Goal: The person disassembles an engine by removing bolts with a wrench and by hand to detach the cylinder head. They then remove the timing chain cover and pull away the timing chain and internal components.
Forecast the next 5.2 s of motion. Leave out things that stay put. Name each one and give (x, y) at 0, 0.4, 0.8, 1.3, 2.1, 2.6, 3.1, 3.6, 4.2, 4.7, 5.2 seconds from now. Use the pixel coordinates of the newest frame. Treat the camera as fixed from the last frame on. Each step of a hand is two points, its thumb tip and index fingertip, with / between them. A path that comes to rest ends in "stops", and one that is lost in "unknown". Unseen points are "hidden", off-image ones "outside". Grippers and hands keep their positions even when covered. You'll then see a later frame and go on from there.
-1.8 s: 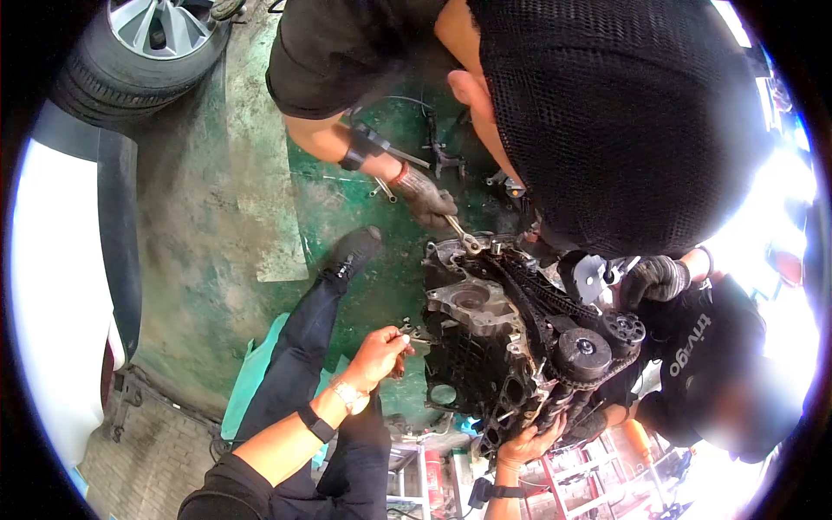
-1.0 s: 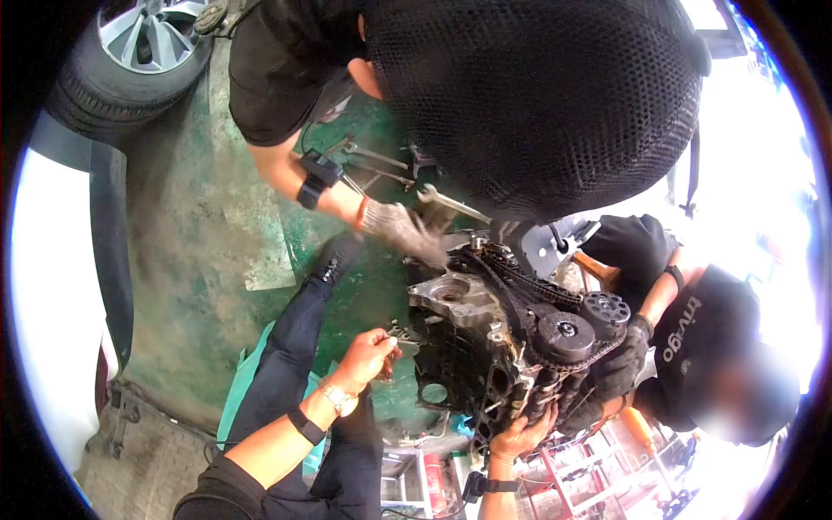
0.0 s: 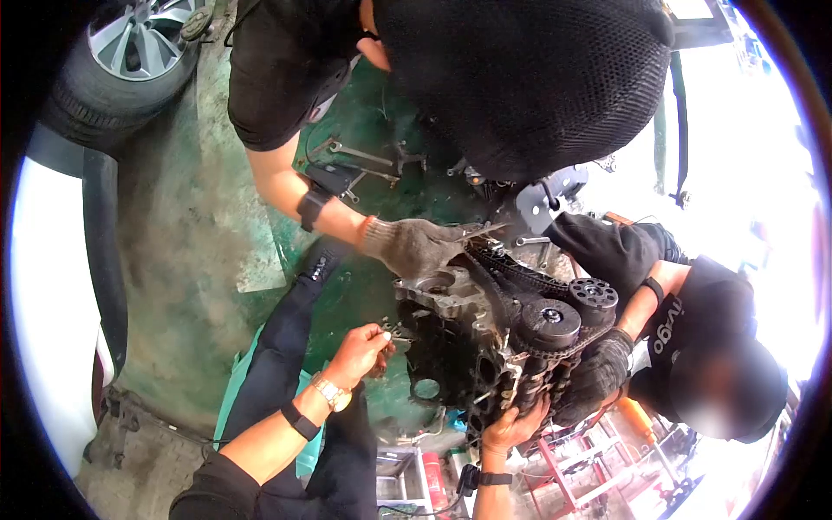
small dark metal part with bolt: (389, 347) (386, 348) (388, 351) (391, 353) (394, 354) (397, 358) (401, 363) (395, 359) (400, 357) (449, 423) (504, 494)
left hand: (386, 331)/(387, 342) (384, 331)/(387, 340) (386, 336)/(388, 344) (390, 340)/(390, 346) (391, 341)/(393, 349) (393, 344)/(394, 352) (396, 352)/(397, 359) (396, 351)/(397, 357) (399, 346)/(391, 350) (436, 428)/(429, 413) (500, 498)/(492, 488)

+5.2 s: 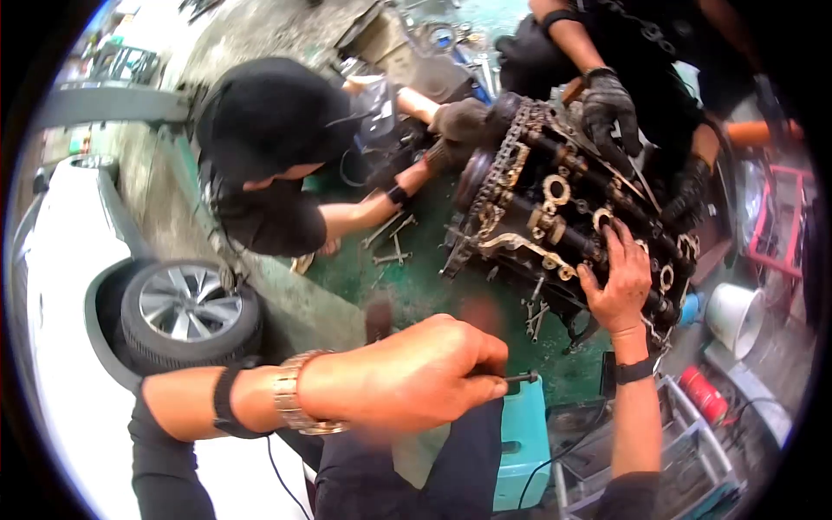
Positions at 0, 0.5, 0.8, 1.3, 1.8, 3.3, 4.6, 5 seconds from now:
small dark metal part with bolt: (515, 378) (466, 330) (460, 314) (489, 289) (491, 317) hidden hidden hidden
left hand: (494, 385)/(484, 377) (460, 335)/(457, 346) (469, 313)/(466, 320) (488, 295)/(488, 296) (485, 318)/(491, 313) (466, 290)/(470, 286) (470, 299)/(474, 293) (478, 299)/(480, 292)
right hand: (585, 261)/(612, 222) (578, 243)/(615, 213) (588, 244)/(615, 221) (592, 249)/(622, 225) (637, 265)/(653, 239) (516, 304)/(514, 297) (498, 303)/(496, 299) (500, 302)/(500, 299)

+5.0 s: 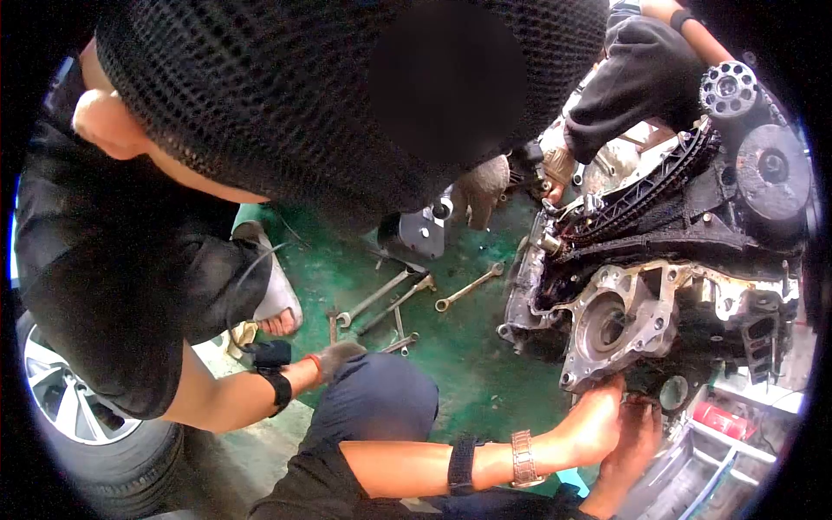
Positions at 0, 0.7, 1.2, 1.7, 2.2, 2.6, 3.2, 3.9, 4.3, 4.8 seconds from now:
small dark metal part with bolt: hidden hidden (634, 412) (635, 418) (630, 420) (629, 419) (629, 416) (622, 411) (625, 409) (611, 375)
left hand: (622, 407)/(617, 394) (619, 407)/(618, 397) (624, 414)/(643, 392) (628, 417)/(646, 397) (632, 424)/(644, 400) (632, 427)/(645, 404) (633, 424)/(642, 401) (636, 421)/(647, 400) (642, 414)/(647, 394) (638, 377)/(626, 352)
right hand: (650, 402)/(641, 396) (653, 404)/(645, 399) (663, 409)/(657, 399) (666, 413)/(654, 407) (647, 410)/(639, 403) (648, 411)/(642, 403) (638, 409)/(634, 405) (641, 408)/(635, 399) (640, 410)/(641, 395) (645, 387)/(637, 378)

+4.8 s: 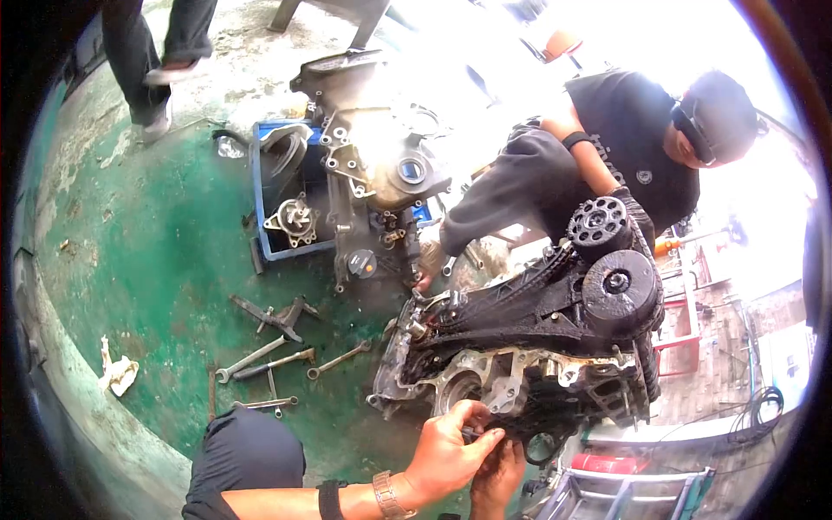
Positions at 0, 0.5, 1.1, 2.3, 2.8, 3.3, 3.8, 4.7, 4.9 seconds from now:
left hand: (499, 430)/(486, 413) (479, 416)/(465, 395) (479, 412)/(475, 404) (477, 410)/(471, 412) (476, 412)/(470, 412) (476, 412)/(470, 412) (475, 412)/(470, 413) (487, 338)/(486, 322) (491, 338)/(488, 327)
right hand: (509, 440)/(500, 433) (493, 422)/(490, 410) (495, 413)/(493, 408) (492, 417)/(495, 405) stops

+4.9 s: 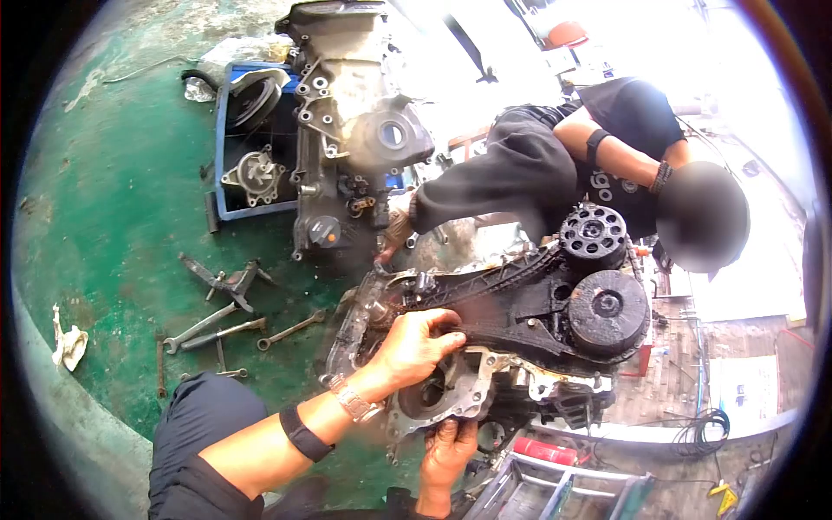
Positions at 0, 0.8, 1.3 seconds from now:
left hand: (461, 335)/(458, 321) (532, 385)/(544, 330) (539, 411)/(563, 339)

